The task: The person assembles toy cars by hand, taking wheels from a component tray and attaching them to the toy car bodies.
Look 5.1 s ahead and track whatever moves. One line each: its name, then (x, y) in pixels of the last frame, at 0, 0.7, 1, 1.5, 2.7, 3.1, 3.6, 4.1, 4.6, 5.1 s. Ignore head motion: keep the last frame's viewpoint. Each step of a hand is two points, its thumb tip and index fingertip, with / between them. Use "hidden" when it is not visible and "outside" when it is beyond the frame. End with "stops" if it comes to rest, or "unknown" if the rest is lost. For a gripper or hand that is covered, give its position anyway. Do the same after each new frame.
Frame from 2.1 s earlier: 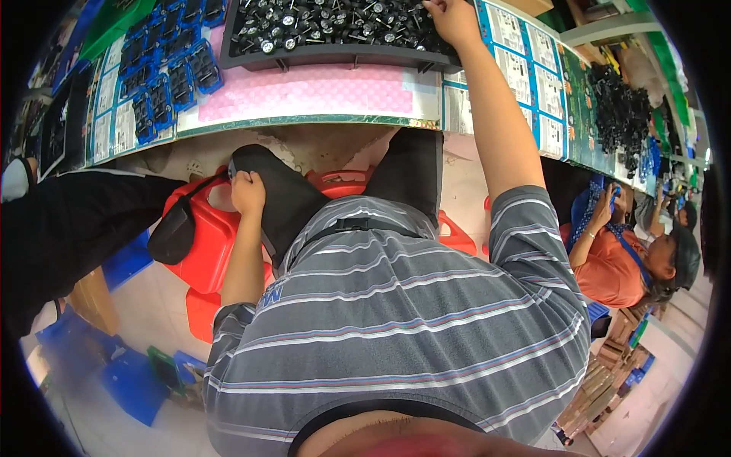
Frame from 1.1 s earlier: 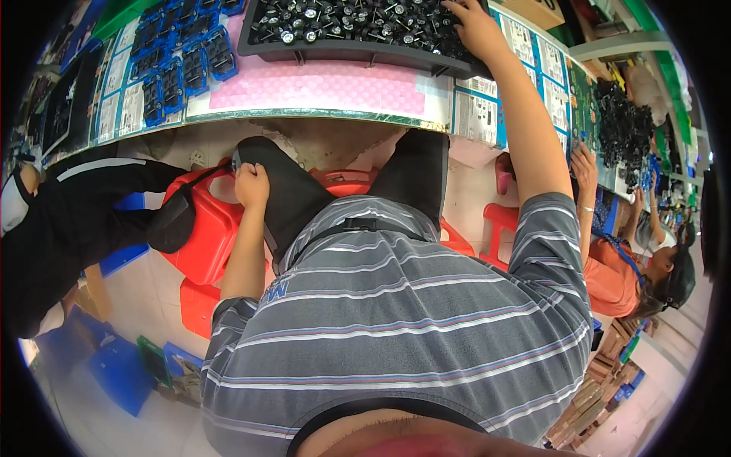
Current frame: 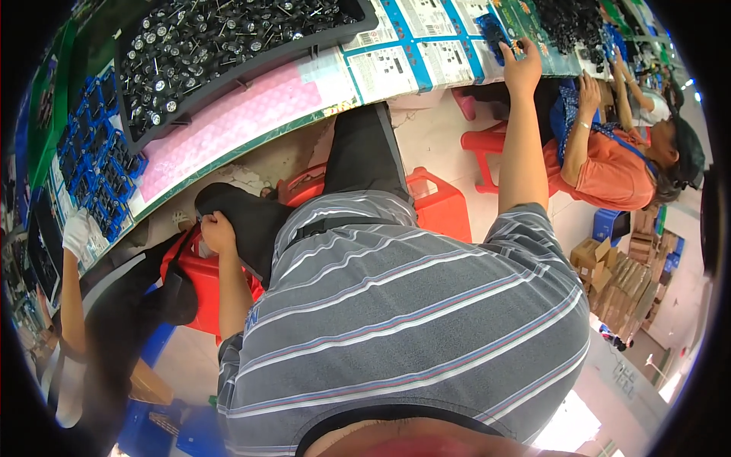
blue toy car body: (492, 34) (507, 45) (506, 41) (505, 35) (254, 175) (243, 180) (232, 174) (236, 170) (198, 202) (95, 257)
axle with black wheels: (517, 48) (523, 55) (527, 56) (513, 52) (290, 167) (283, 172) (267, 167) (251, 178) (235, 189) (109, 254)
axle with black wheels: hidden hidden hidden hidden hidden hidden (328, 6) (228, 148) (190, 193) (85, 254)
left hand: (216, 211)/(217, 219) (216, 212)/(216, 220) (215, 214)/(216, 222) (216, 213)/(217, 221) (265, 160)/(272, 138) (257, 168)/(256, 147) (240, 164)/(240, 149) (264, 162)/(267, 153) (218, 194)/(211, 180) (93, 255)/(95, 250)
right hand: (503, 44)/(523, 39) (506, 44)/(524, 47) (514, 44)/(528, 51) (497, 40)/(520, 43) (308, 173)/(295, 137) (296, 174)/(281, 150) (333, 4)/outside (240, 166)/(236, 134) (278, 86)/(294, 85) (301, 89)/(316, 86)

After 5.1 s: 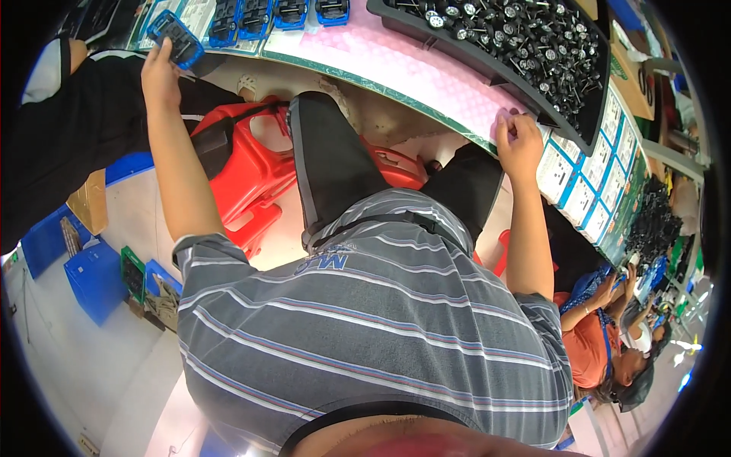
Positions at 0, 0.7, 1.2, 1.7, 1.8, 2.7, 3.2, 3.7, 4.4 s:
blue toy car body: (175, 40) (194, 28) (207, 19) stops
blue toy car body: hidden hidden hidden hidden hidden (617, 222) (597, 193) (491, 170) (480, 152)
left hand: (170, 36)/(176, 34) (193, 16)/(192, 20) (203, 41)/(196, 41) (317, 97)/(309, 81) (311, 76)/(302, 60) (322, 80)/(324, 58) (460, 157)/(464, 145) (479, 172)/(484, 156) (468, 151)/(475, 143)
right hand: (503, 120)/(513, 130) (514, 125)/(519, 136) (515, 125)/(520, 137) (511, 125)/(517, 134) (510, 123)/(516, 133) (597, 174)/(613, 172) (583, 200)/(600, 198) (568, 105)/(580, 80) (476, 167)/(509, 140)

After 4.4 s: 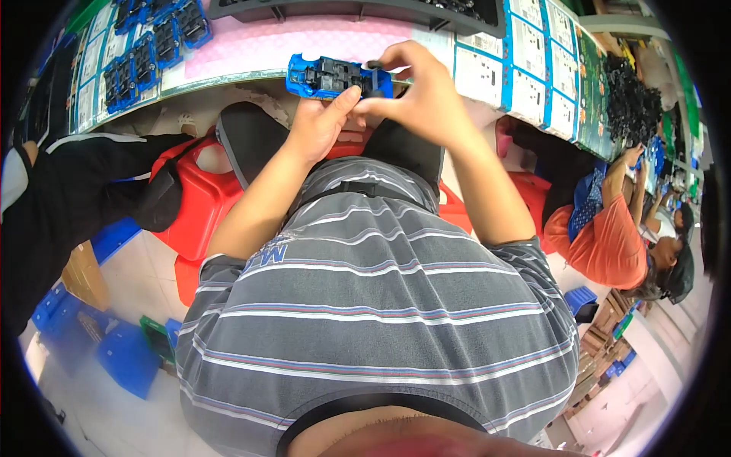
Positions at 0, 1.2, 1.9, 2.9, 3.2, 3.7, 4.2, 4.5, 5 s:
blue toy car body: (339, 79) (318, 90) (323, 92) (284, 97) (168, 95) (108, 52) (111, 46) (124, 41) (125, 37)
axle with black wheels: (373, 78) (349, 92) (351, 98) (310, 102) (198, 98) hidden hidden hidden hidden
axle with black wheels: hidden hidden outside (263, 92) (155, 90) hidden hidden hidden hidden
left hand: (352, 89)/(361, 79) (334, 98)/(343, 85) (340, 100)/(348, 94) (289, 104)/(286, 81) (162, 97)/(166, 82) (92, 62)/(97, 58) (105, 46)/(99, 54) (117, 39)/(111, 47) (109, 49)/(93, 56)
right hand: (368, 100)/(393, 59) outside outside (382, 40)/(388, 41) (385, 44)/(391, 43) (384, 47)/(390, 45) stops

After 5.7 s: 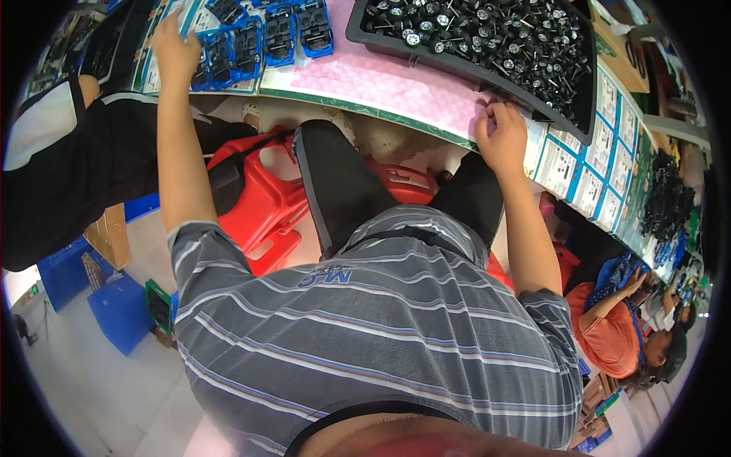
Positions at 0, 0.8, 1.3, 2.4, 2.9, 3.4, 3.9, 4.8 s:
left hand: (190, 30)/(184, 9) (212, 20)/outside (212, 101)/(195, 102) (326, 142)/(325, 136) (338, 143)/(337, 139) (342, 157)/(336, 155) (402, 148)/(398, 145) (415, 162)/(411, 160)
right hand: (486, 115)/(492, 115) (483, 115)/(488, 115) (485, 116)/(490, 114) (478, 117)/(484, 114) (491, 131)/(496, 121) (485, 130)/(490, 119) (480, 131)/(487, 120) (501, 136)/(504, 121)

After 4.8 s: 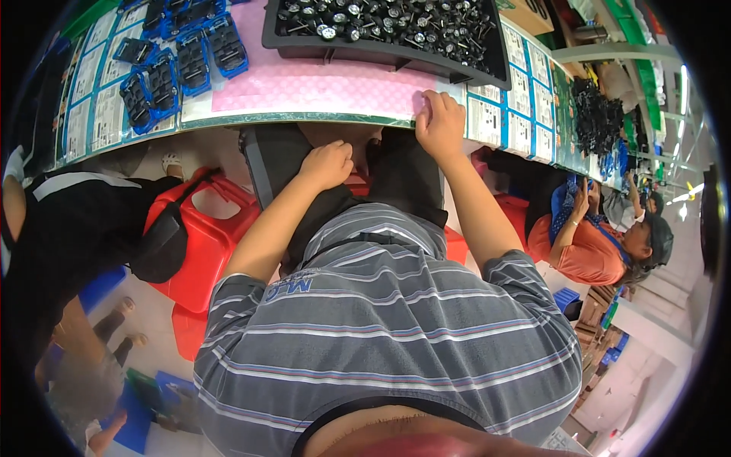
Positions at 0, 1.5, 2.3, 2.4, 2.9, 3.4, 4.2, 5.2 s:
blue toy car body: hidden (548, 128) (548, 128) (548, 128) (548, 128) (548, 128) (545, 121) (414, 125)
axle with black wheels: hidden (470, 33) (505, 85) (511, 97) (528, 132) (566, 141) (553, 136) (439, 141)
left hand: (350, 160)/(346, 159) (337, 142)/(336, 144) (328, 150)/(327, 149) (331, 150)/(328, 149) (328, 155)/(323, 153) (330, 154)/(323, 152) (341, 153)/(339, 150) (426, 138)/(430, 128)
right hand: (428, 109)/(428, 95) (468, 32)/(472, 18) (490, 52)/(491, 47) (496, 60)/(496, 54) (538, 139)/(531, 129) (559, 140)/(563, 136) (542, 131)/(556, 122) (434, 160)/(441, 127)

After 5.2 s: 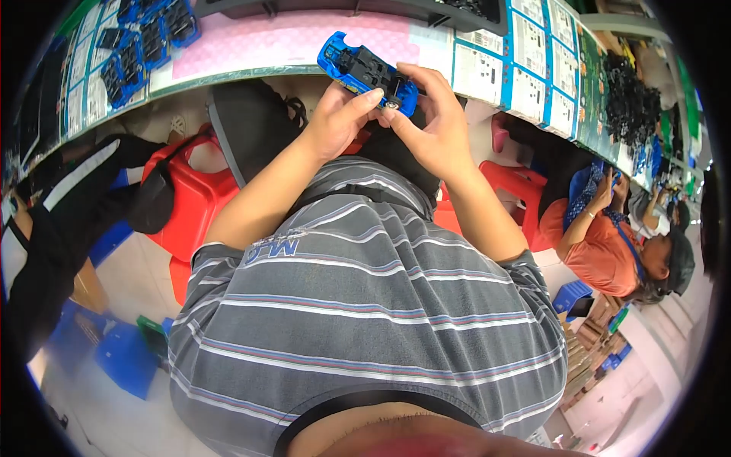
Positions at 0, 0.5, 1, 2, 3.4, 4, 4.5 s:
blue toy car body: (368, 75) (328, 75) (332, 74) (211, 102) (254, 91) (108, 116) (128, 78)
axle with black wheels: (394, 93) (355, 86) (358, 84) (233, 106) hidden (117, 123) hidden
axle with black wheels: hidden hidden outside (179, 101) (236, 81) (94, 109) hidden
left hand: (377, 90)/(389, 78) (334, 90)/(344, 64) (340, 90)/(345, 74) (203, 111)/(204, 84) (257, 108)/(258, 79) (99, 122)/(103, 111) (114, 78)/(115, 75)
right hand: (388, 116)/(398, 76) outside outside (398, 37)/(405, 37) (235, 97)/(242, 58) (357, 54)/(358, 46) (361, 54)/(362, 47)

